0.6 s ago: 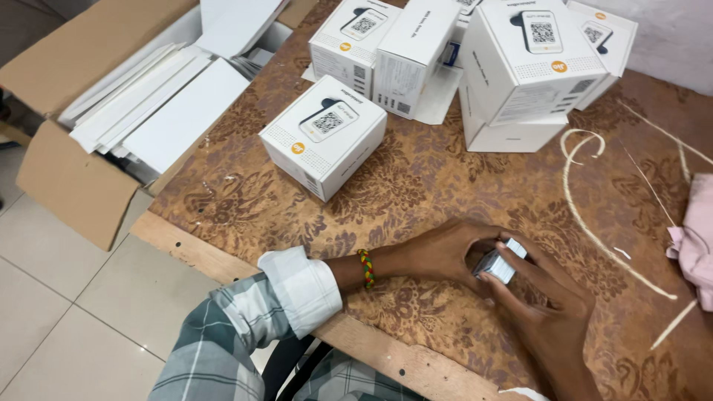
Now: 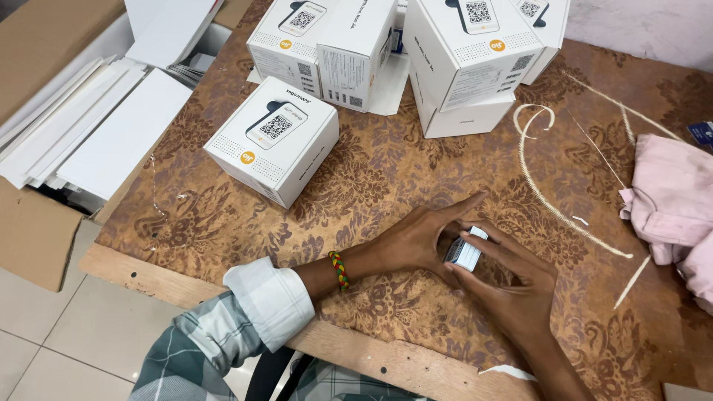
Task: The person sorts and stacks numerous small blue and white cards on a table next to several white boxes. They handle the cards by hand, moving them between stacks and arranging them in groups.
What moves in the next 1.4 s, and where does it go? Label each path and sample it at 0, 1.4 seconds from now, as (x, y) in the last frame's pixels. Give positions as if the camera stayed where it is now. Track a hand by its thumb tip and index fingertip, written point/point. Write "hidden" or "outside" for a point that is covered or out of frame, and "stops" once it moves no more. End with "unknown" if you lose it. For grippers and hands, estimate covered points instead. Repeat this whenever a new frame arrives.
left hand: (459, 294)/(483, 186) (449, 246)/(454, 234)
right hand: (453, 271)/(468, 233) (467, 277)/(473, 232)

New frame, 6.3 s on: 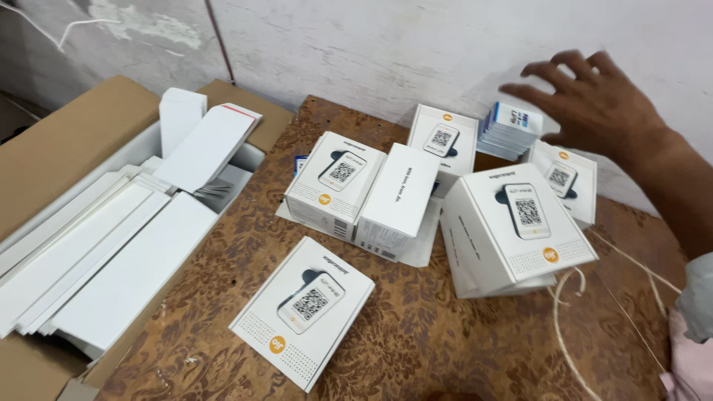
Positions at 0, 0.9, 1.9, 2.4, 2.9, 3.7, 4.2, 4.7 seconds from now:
small blue card: hidden (692, 288) (538, 314) outside outside outside outside outside
small blue card: hidden hidden (545, 359) outside outside outside outside outside
right hand: (549, 141)/(510, 84) (679, 295)/(704, 289) (548, 366)/(564, 319) outside outside outside outside outside

